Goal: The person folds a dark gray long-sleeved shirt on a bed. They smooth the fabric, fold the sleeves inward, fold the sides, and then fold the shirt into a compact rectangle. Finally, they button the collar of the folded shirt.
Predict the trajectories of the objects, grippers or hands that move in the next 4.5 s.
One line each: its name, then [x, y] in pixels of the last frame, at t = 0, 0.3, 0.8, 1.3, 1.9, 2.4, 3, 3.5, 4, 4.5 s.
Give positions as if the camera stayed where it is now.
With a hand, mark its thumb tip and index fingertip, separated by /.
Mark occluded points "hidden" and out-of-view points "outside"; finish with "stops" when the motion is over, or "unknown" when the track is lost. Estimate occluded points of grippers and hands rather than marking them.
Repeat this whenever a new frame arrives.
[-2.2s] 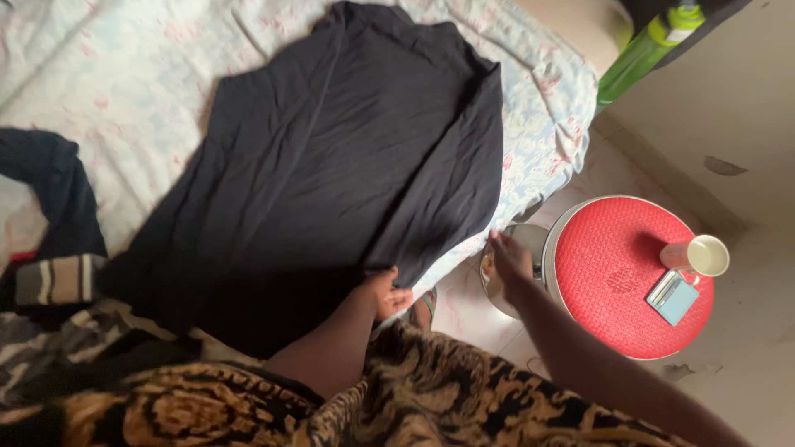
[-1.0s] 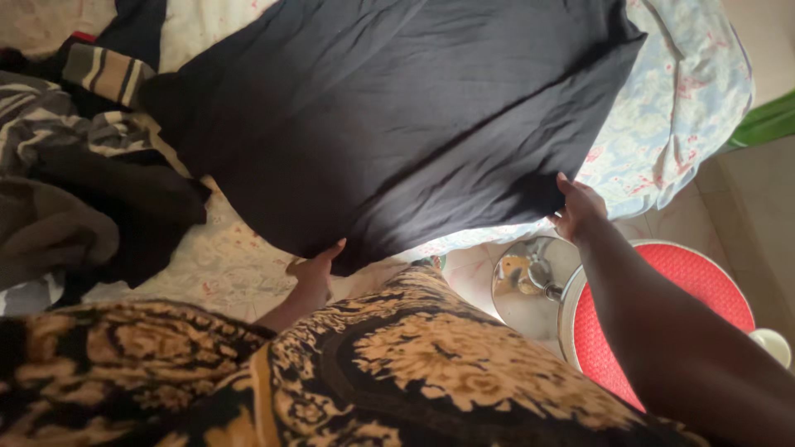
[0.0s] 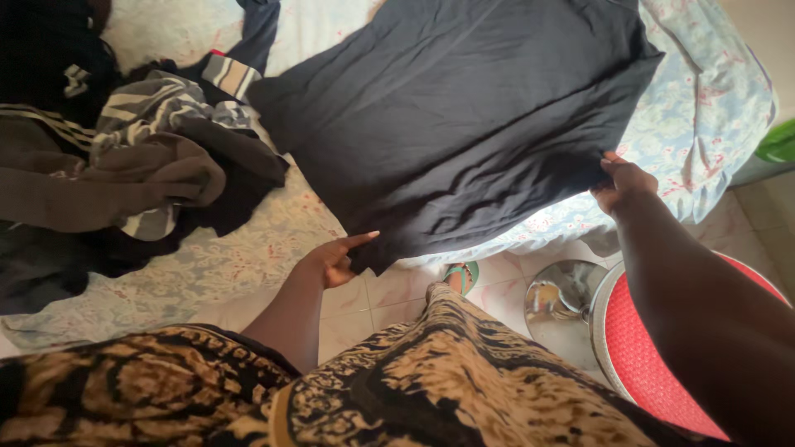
dark gray long-sleeved shirt: [453, 114] [453, 111] [454, 93] [436, 92] [443, 97] [435, 116] [448, 106] [453, 110] [459, 103] [464, 100]
left hand: [372, 236]/[374, 240] [364, 229]/[345, 233] [337, 195]/[321, 182] [338, 215]/[338, 214] [328, 169]/[318, 185] [389, 209]/[370, 187] [389, 204]/[376, 199] [392, 206]/[378, 191] [410, 201]/[407, 206] [415, 191]/[416, 203]
right hand: [607, 166]/[607, 155] [603, 160]/[609, 150] [590, 144]/[598, 133] [583, 122]/[591, 123] [474, 134]/[469, 135] [419, 229]/[420, 246] [415, 232]/[410, 237] [408, 249]/[410, 254] [425, 238]/[412, 256] [435, 237]/[396, 206]

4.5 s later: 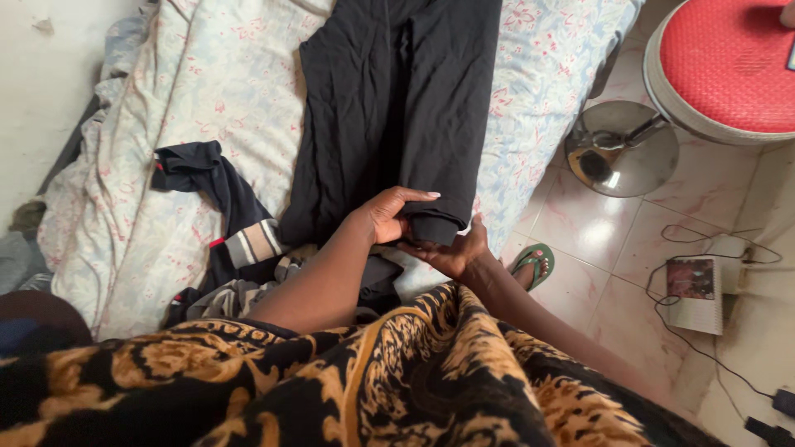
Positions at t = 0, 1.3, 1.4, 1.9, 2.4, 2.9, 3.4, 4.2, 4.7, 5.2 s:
dark gray long-sleeved shirt: [400, 84] [389, 99] [389, 100] [398, 108] [382, 110] [382, 110] [382, 110] [382, 110] [382, 110] [401, 116]
left hand: [434, 195]/[441, 202] [410, 220]/[392, 197] [414, 223]/[399, 199] [416, 256]/[409, 236] [418, 196]/[403, 199] [402, 162]/[389, 163] [427, 106]/[402, 81] [410, 68]/[387, 43] [318, 191]/[278, 198] [306, 253]/[291, 250]
right hand: [481, 213]/[426, 217] [455, 235]/[463, 244] [461, 238]/[468, 245] [484, 263]/[488, 263] [450, 208]/[460, 203] [441, 147]/[458, 115] [443, 114]/[458, 82] [450, 54]/[467, 16] [400, 115]/[401, 108] [363, 226]/[365, 210]

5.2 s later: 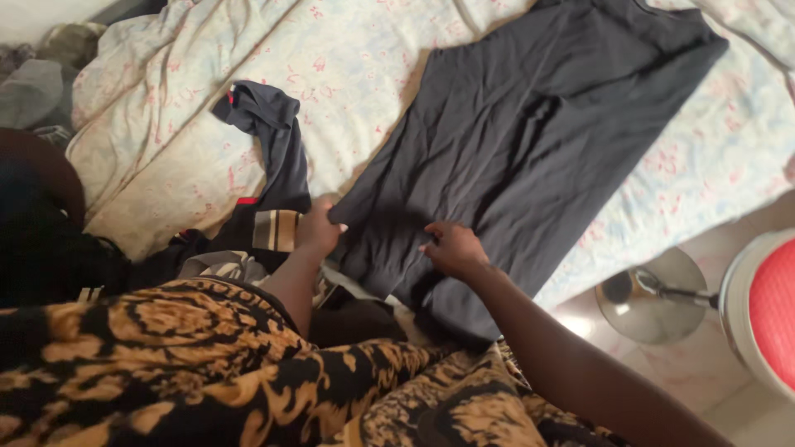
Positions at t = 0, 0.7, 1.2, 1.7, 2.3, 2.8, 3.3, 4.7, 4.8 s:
dark gray long-sleeved shirt: [515, 155] [530, 156] [530, 151] [529, 154] [518, 163] [502, 164] [482, 171] [513, 177] [512, 182]
left hand: [344, 228]/[330, 215] [385, 236]/[373, 213] [332, 221]/[324, 213] [353, 204]/[347, 206] [373, 245]/[363, 210] [354, 248]/[357, 216] [332, 257]/[335, 225] [366, 295]/[390, 258] [371, 305]/[398, 265]
right hand: [421, 244]/[428, 227] [411, 246]/[419, 244] [399, 279]/[396, 277] [390, 250]/[401, 208] [361, 197]/[374, 217] [384, 184]/[389, 142] [397, 141]/[403, 125] [535, 165]/[539, 161] [545, 157]/[539, 157]

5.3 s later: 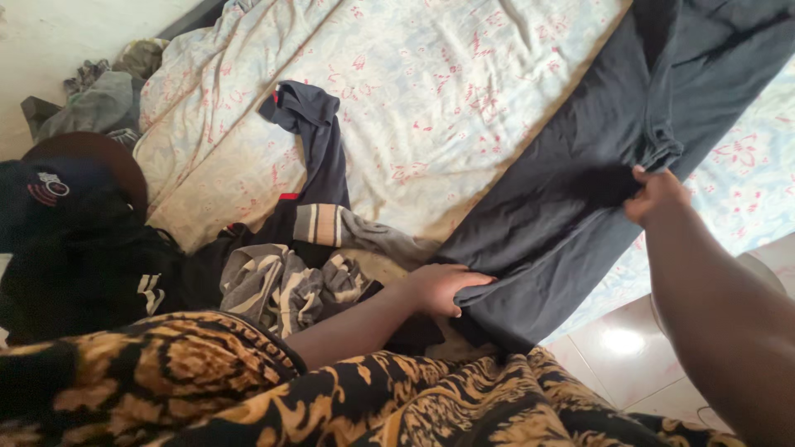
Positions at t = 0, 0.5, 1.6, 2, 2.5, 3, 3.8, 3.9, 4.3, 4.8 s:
dark gray long-sleeved shirt: [615, 161] [623, 158] [605, 186] [601, 186] [584, 191] [600, 167] [604, 164] [599, 167] [591, 173] [591, 173]
left hand: [456, 315]/[494, 278] [471, 316]/[514, 286] [450, 251]/[440, 245] [439, 257]/[427, 261] [509, 176]/[505, 175] [567, 97]/[535, 90] [571, 60]/[549, 46] [576, 64]/[549, 32] [642, 28]/outside [607, 49]/[601, 3]
right hand: [640, 167]/[648, 167] [623, 186]/[635, 185] [476, 296]/[487, 293] [476, 302]/[485, 323] [587, 201]/[587, 203] [630, 36]/[645, 35] outside outside [673, 38]/[748, 16] [690, 80]/[720, 74]

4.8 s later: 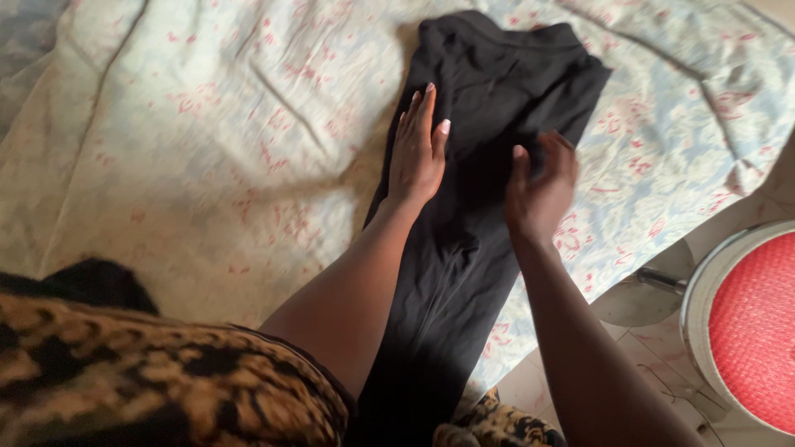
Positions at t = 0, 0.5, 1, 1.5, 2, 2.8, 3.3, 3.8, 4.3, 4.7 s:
dark gray long-sleeved shirt: [462, 230] [454, 221] [452, 226] [469, 217] [477, 222] [478, 239] [474, 216] [478, 222] [477, 219] [485, 206]
left hand: [445, 123]/[430, 85] [404, 141]/[384, 139] [378, 232]/[372, 229] [379, 292]/[349, 274] [374, 331]/[365, 309] [403, 348]/[409, 311] [413, 370]/[421, 331] [435, 364]/[433, 321] [433, 366]/[432, 329] [391, 336]/[361, 300]
right hand: [513, 150]/[536, 139] [460, 242]/[472, 247] [436, 286]/[461, 291] [406, 332]/[417, 333] [398, 346]/[409, 333] [434, 380]/[452, 351] [451, 358]/[434, 368] [449, 378]/[442, 386] [471, 387]/[473, 384] [464, 366]/[465, 364]

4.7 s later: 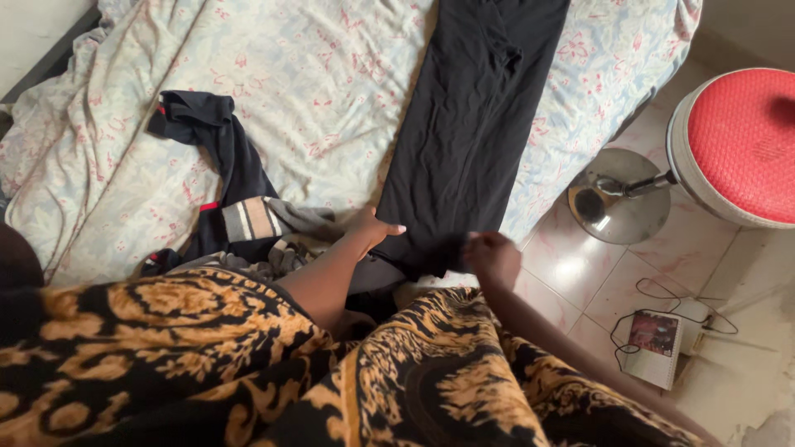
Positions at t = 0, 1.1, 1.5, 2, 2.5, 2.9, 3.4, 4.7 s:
dark gray long-sleeved shirt: [478, 87] [488, 111] [486, 146] [480, 133] [476, 89] [478, 82] [485, 73] [479, 71]
left hand: [403, 227]/[372, 205] [409, 268]/[388, 254] [407, 307]/[381, 265] [397, 257]/[397, 232] [415, 184]/[375, 173] [413, 162]/[416, 180] [434, 86]/[418, 114] [410, 152]/[402, 148]
right hand: [474, 238]/[474, 242] [500, 275]/[496, 275] [490, 312]/[484, 310] [511, 262]/[500, 260] [485, 202]/[494, 201] [484, 203]/[481, 203] [515, 123]/[516, 126] [491, 181]/[498, 197]

